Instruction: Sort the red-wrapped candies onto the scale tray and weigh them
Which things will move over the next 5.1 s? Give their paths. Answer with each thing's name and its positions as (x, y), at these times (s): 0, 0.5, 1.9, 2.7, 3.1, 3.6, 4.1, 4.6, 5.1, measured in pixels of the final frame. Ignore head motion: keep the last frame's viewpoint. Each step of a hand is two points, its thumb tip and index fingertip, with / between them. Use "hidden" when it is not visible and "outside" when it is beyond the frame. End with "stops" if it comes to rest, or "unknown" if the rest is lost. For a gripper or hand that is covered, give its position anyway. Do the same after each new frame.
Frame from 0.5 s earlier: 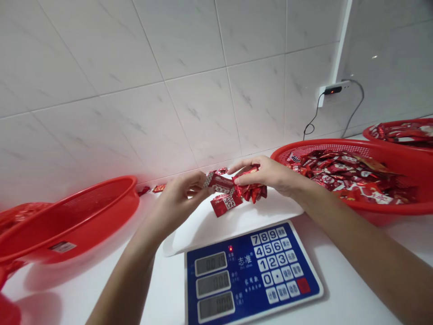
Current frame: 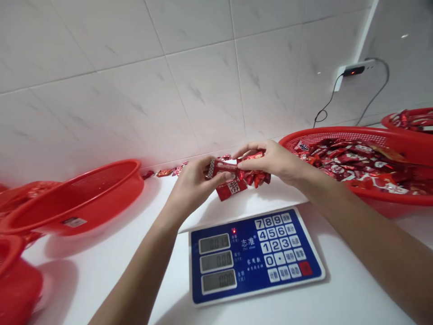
dark red candy packet with white lettering: (223, 168) (229, 166) (222, 167) (216, 175) (216, 177) (214, 181) stops
red candy packet with gold print: hidden hidden hidden hidden (240, 157) (222, 160) (225, 153) (228, 166) (228, 167)
handful of red-wrapped candies: (256, 172) (261, 174) (260, 177) (253, 167) (248, 175) (250, 176) (255, 174) (254, 178) (261, 179)
right hand: (236, 167)/(231, 160) (234, 168)/(239, 168) (234, 172)/(231, 170) (235, 156)/(235, 149) (220, 168)/(224, 159) (232, 171)/(225, 161) (227, 144)/(232, 169) (230, 170)/(226, 171) (231, 170)/(231, 174)

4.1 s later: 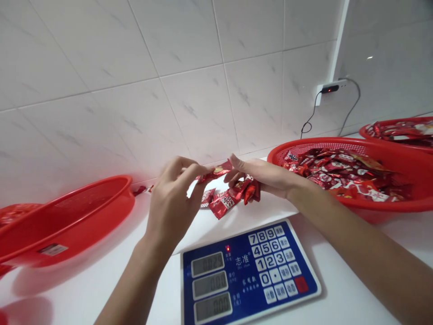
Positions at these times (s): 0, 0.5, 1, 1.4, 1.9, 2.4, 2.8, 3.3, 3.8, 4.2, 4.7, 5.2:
red candy packet with gold print: (216, 172) (219, 183) (218, 184) (219, 174) (222, 179) (218, 181) (212, 180) (220, 180) (218, 184) (214, 194) stops
dark red candy packet with gold lettering: hidden hidden hidden hidden hidden hidden hidden hidden hidden (234, 183) (209, 167) (217, 181)
left hand: (206, 174)/(212, 175) (223, 187)/(220, 187) (221, 192)/(226, 187) (212, 180)/(214, 181) (219, 177)/(218, 182) (223, 182)/(218, 188) (217, 183)/(211, 185) (209, 184)/(217, 176) (221, 179)/(212, 196) (218, 176)/(217, 178) (213, 175)/(202, 173) (212, 207)/(212, 185)
right hand: (218, 162)/(225, 185) (223, 185)/(220, 186) (223, 186)/(224, 189) (220, 164)/(230, 190) (224, 180)/(230, 183) (217, 181)/(216, 187) (225, 178)/(225, 183) (216, 181)/(223, 184) (227, 182)/(218, 180) (228, 175)/(227, 154) (217, 165)/(215, 176) (219, 183)/(218, 186)

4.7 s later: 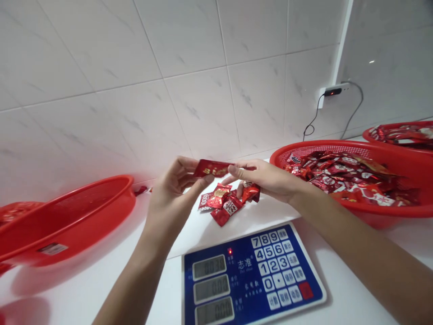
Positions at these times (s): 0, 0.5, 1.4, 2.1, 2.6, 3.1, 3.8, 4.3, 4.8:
dark red candy packet with gold lettering: (212, 169) (220, 183) (220, 177) (217, 178) (214, 177) (212, 192) hidden hidden hidden
handful of red-wrapped candies: (249, 192) (252, 197) (251, 193) (250, 196) (252, 191) (244, 175) (241, 196) hidden hidden
left hand: (217, 176)/(206, 174) (215, 209)/(215, 187) (217, 185)/(213, 188) (218, 189)/(211, 198) (208, 183)/(200, 195) (200, 195)/(201, 201) (220, 183)/(209, 187) (223, 184)/(206, 209) (210, 175)/(205, 209)
right hand: (220, 167)/(218, 177) (222, 185)/(221, 188) (218, 166)/(222, 181) (218, 183)/(225, 185) (227, 170)/(227, 177) (232, 179)/(231, 158) (207, 194)/(214, 192) (210, 190)/(213, 193) (207, 186)/(219, 199)

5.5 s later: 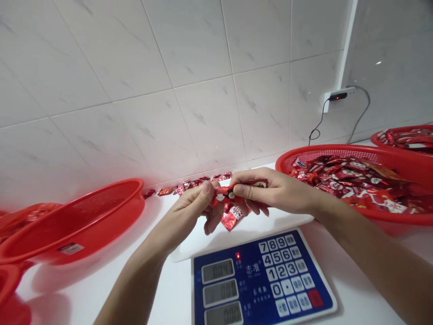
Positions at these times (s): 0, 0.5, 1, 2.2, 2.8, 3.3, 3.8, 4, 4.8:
small red wrapped candy: (223, 193) (227, 192) (232, 194) (231, 194) (229, 195) (212, 213) (212, 216) (214, 222) (214, 222)
dark red candy packet with round white label: (258, 186) (261, 185) (263, 185) (254, 179) (250, 183) (250, 178) (245, 185) (241, 180) (226, 182)
left hand: (216, 180)/(216, 224) (230, 197)/(216, 231) (234, 196)/(218, 226) (238, 198)/(228, 211) (236, 199)/(227, 215) (211, 216)/(197, 231) (213, 221)/(197, 230) (211, 208)/(198, 214) (224, 187)/(220, 202)
right hand: (223, 198)/(233, 205) (229, 200)/(238, 209) (232, 197)/(249, 208) (233, 199)/(240, 198) (230, 197)/(234, 198) (236, 188)/(232, 181) (235, 164)/(227, 183) (236, 155)/(218, 177) (225, 193)/(230, 198)

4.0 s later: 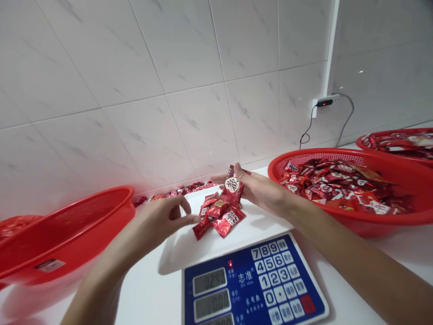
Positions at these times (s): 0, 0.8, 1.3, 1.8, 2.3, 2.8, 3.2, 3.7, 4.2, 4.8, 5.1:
dark red candy packet with round white label: (232, 186) (217, 189) (216, 191) (218, 190) (217, 193) (210, 191) (219, 192) (221, 195) (219, 197) stops
left hand: (203, 215)/(190, 221) (215, 193)/(212, 208) (218, 197)/(213, 210) (221, 195)/(214, 210) (215, 187)/(212, 207) (207, 185)/(204, 206) (208, 184)/(204, 201) (225, 197)/(222, 212) (221, 195)/(216, 210) (201, 180)/(208, 217) (216, 189)/(212, 209)
right hand: (227, 161)/(209, 183) (215, 200)/(221, 204) (212, 203)/(223, 206) (213, 207)/(213, 207) (210, 199)/(213, 201) (228, 170)/(225, 177) (216, 193)/(214, 197) (214, 197)/(223, 200) (210, 192)/(222, 198) (211, 196)/(223, 198) (211, 200)/(218, 203)

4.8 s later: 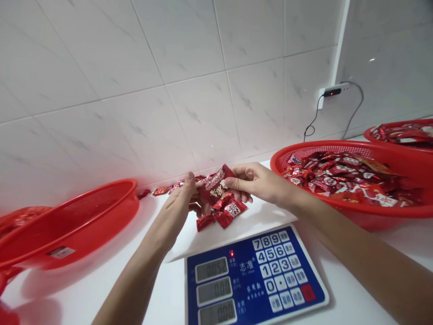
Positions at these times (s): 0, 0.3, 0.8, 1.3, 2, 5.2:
red candy packet with white square label: (230, 212) (230, 212) (230, 212) (230, 212) (230, 212) (205, 177)
dark red candy packet with round white label: (216, 186) (217, 187) (221, 196) (221, 183) (223, 194) hidden
left hand: (201, 170)/(209, 208) (217, 180)/(213, 201) (226, 188)/(219, 202) (211, 189)/(210, 195) (222, 194)/(217, 199) (217, 182)/(216, 176)
right hand: (212, 187)/(224, 189) (211, 191)/(218, 194) (209, 188)/(225, 195) (220, 172)/(224, 189) (223, 195)/(222, 182) (286, 174)/(290, 183)

